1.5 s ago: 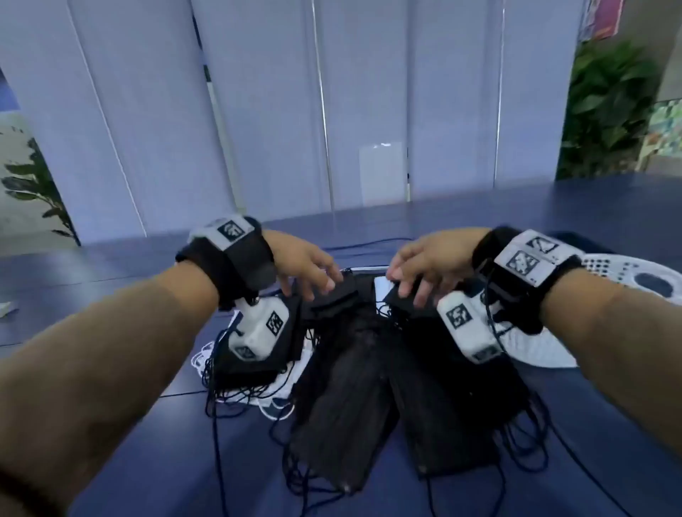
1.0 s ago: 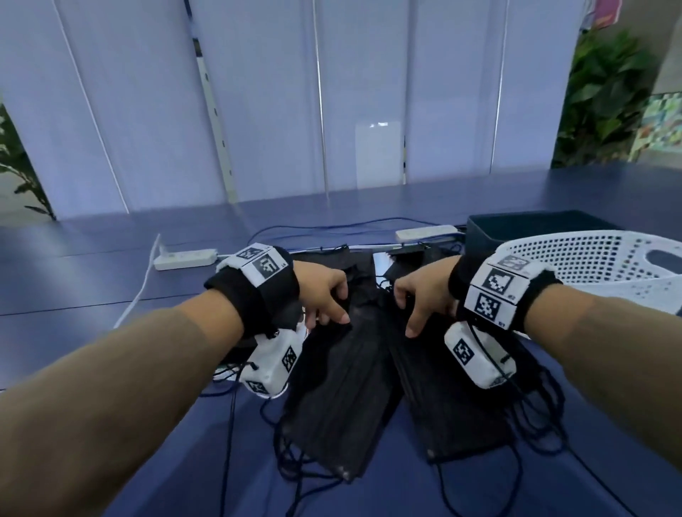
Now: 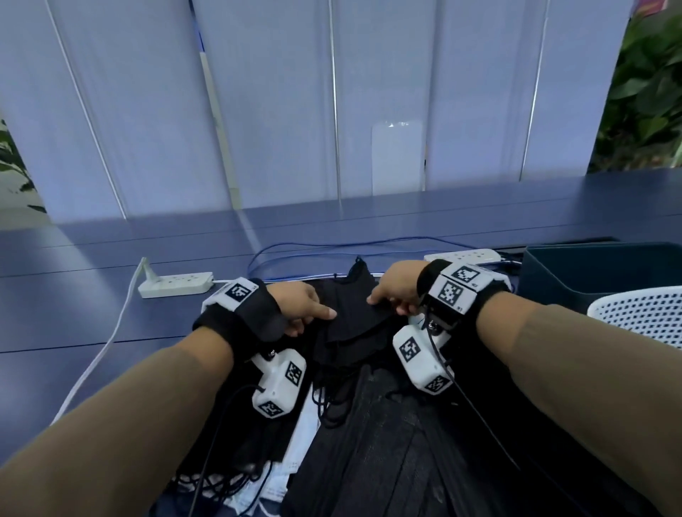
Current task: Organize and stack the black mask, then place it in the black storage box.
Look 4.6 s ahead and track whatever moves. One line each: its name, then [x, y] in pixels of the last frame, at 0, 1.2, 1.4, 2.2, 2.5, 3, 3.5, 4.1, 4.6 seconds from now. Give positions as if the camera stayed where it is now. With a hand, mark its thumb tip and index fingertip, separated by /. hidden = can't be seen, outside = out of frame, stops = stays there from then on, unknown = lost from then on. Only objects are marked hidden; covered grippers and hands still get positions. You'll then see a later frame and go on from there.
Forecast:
stack of black face masks: [352, 304] [376, 275] [380, 264] [365, 266] [307, 256] [312, 280] [347, 269] [287, 281] [306, 252]
left hand: [335, 315]/[316, 313] [340, 302]/[332, 283] [348, 287]/[357, 283] [338, 230]/[362, 257] [304, 260]/[309, 246] [303, 277]/[307, 212] [340, 268]/[345, 240] [308, 256]/[288, 218] [316, 237]/[325, 202]
right hand: [369, 300]/[387, 299] [418, 241]/[427, 249] [417, 255]/[402, 233] [398, 266]/[371, 251] [383, 252]/[385, 255] [386, 304]/[407, 310] [375, 248]/[396, 255] [360, 312]/[396, 315] [395, 295]/[396, 283]

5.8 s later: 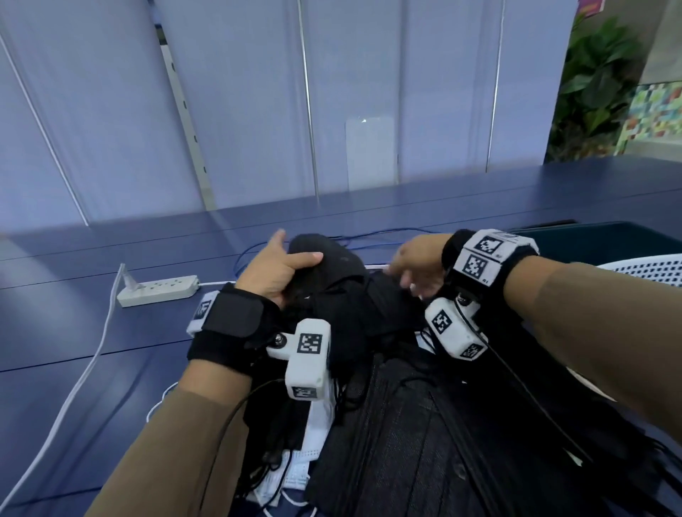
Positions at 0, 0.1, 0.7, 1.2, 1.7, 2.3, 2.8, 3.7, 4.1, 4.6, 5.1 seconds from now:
stack of black face masks: [325, 279] [309, 277] [327, 237] [378, 231] [348, 243] [269, 228] [375, 263] [425, 261] [420, 268] stops
left hand: [320, 255]/[293, 231] [306, 261]/[283, 217] [319, 232]/[324, 203] [356, 244]/[357, 208] [334, 246]/[327, 220] [269, 215]/[271, 208] [357, 248]/[366, 239] [431, 217]/[418, 200] [412, 207]/[422, 187] [414, 227]/[407, 209] [435, 212]/[417, 202]
right hand: [381, 271]/[394, 277] [393, 296]/[421, 296] [407, 299]/[418, 298] [408, 250]/[406, 252] [364, 233]/[356, 240] [353, 303]/[365, 297] [397, 241]/[375, 245] [438, 206]/[440, 172] [446, 208]/[425, 187] [440, 218]/[436, 191] [444, 228]/[436, 178]

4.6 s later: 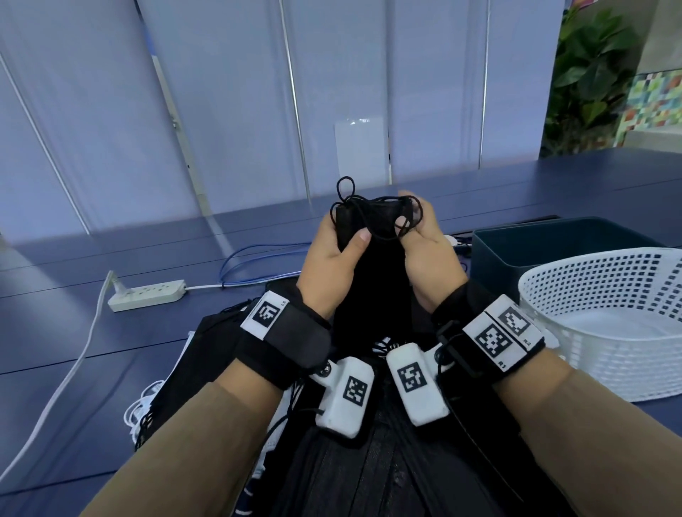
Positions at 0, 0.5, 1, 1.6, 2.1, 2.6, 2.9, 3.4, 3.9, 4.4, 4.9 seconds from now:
stack of black face masks: [373, 272] [374, 269] [376, 256] [335, 226] [224, 216] [247, 206] [334, 231] [374, 227] [370, 267] [373, 269] [366, 262]
left hand: [367, 229]/[363, 212] [384, 215]/[373, 205] [376, 259]/[377, 249] [343, 244]/[349, 236] [227, 226]/[235, 215] [243, 220]/[258, 205] [315, 223]/[328, 219] [369, 223]/[334, 178] [363, 204]/[364, 181] [369, 250]/[363, 216] [376, 242]/[376, 209]
right hand: [394, 220]/[389, 194] [394, 230]/[381, 183] [411, 222]/[399, 185] [365, 248]/[356, 248] [331, 306]/[357, 308] [362, 251]/[356, 243] [366, 207]/[347, 206] [377, 193]/[392, 146] [380, 206]/[376, 189] [407, 181]/[410, 138] [390, 262]/[358, 170]

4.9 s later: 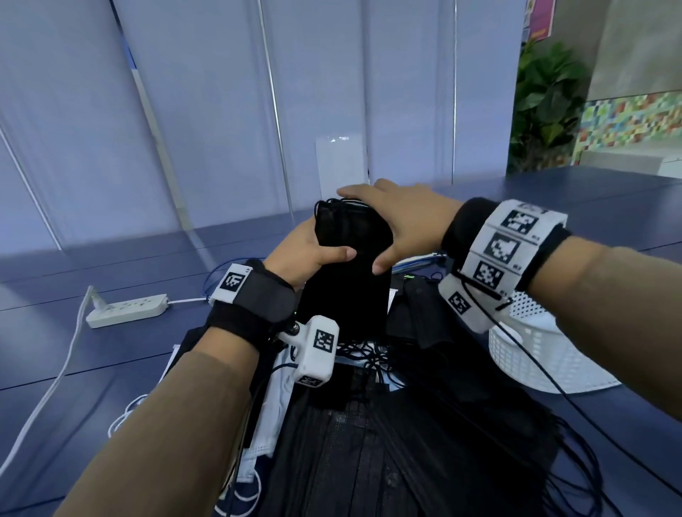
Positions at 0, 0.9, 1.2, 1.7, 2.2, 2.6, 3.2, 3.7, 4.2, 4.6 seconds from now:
stack of black face masks: [350, 272] [332, 274] [353, 280] [366, 295] [343, 301] [334, 299] [339, 304] [340, 293] [349, 284] [336, 292]
left hand: [358, 253]/[358, 222] [331, 258]/[337, 246] [361, 276]/[366, 255] [347, 293]/[350, 274] [320, 296]/[333, 286] [312, 292]/[323, 285] [321, 296]/[328, 290] [330, 287]/[336, 281] [337, 276]/[346, 269] [319, 281]/[326, 272]
right hand: [372, 271]/[341, 188] [392, 204]/[387, 180] [367, 247]/[361, 225] [408, 272]/[418, 262] [372, 280]/[377, 277] [372, 286]/[387, 286] [372, 283]/[362, 283] [365, 307]/[351, 284] [380, 285]/[377, 276] [394, 267]/[407, 275]

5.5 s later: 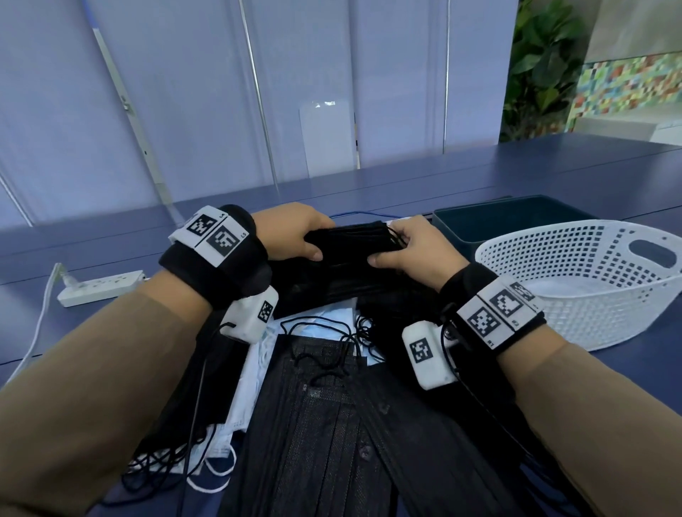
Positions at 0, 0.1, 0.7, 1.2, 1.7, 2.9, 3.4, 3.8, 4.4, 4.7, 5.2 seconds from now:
stack of black face masks: [339, 261] [331, 269] [304, 264] [299, 268] [297, 266] [303, 223] [305, 235] [320, 251] [315, 247] [314, 221] [323, 209]
left hand: [320, 254]/[335, 243] [310, 259]/[329, 247] [284, 257]/[295, 247] [280, 261]/[293, 250] [276, 257]/[287, 246] [286, 233]/[295, 205] [293, 181]/[307, 139] [310, 190]/[315, 189] [290, 189]/[301, 187] [280, 159]/[288, 154] [324, 213]/[326, 204]
right hand: [364, 263]/[375, 255] [374, 249]/[392, 242] [347, 261]/[358, 260] [330, 229]/[342, 235] [361, 240]/[370, 233] [333, 133]/[330, 137] [286, 107]/[256, 81] [307, 126]/[273, 91] [331, 179]/[351, 153] [326, 218]/[326, 214] [351, 201]/[338, 206]

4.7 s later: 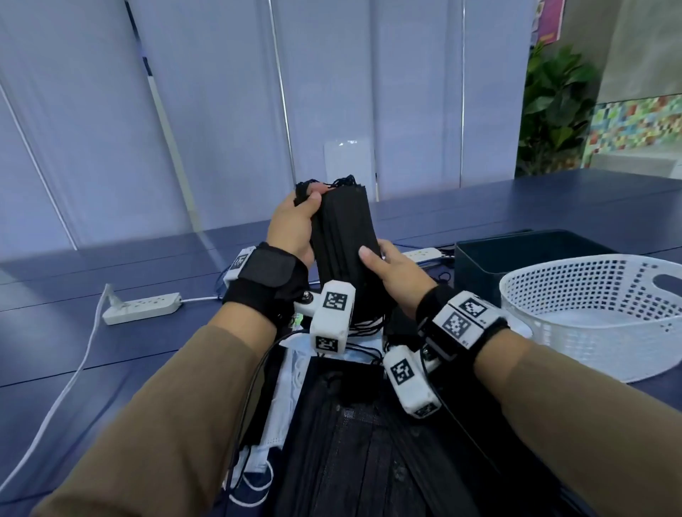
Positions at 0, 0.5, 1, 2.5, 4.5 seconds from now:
stack of black face masks: [346, 250] [355, 239] [357, 273] [387, 240] hidden
left hand: [319, 195]/[327, 191] [356, 244]/[358, 235] [350, 244]/[355, 238] [365, 222]/[368, 216] [510, 266]/[484, 271]
right hand: [358, 248]/[356, 244] [381, 233]/[369, 237] [370, 268]/[364, 254] [430, 213]/[434, 189] [527, 258]/[539, 256]

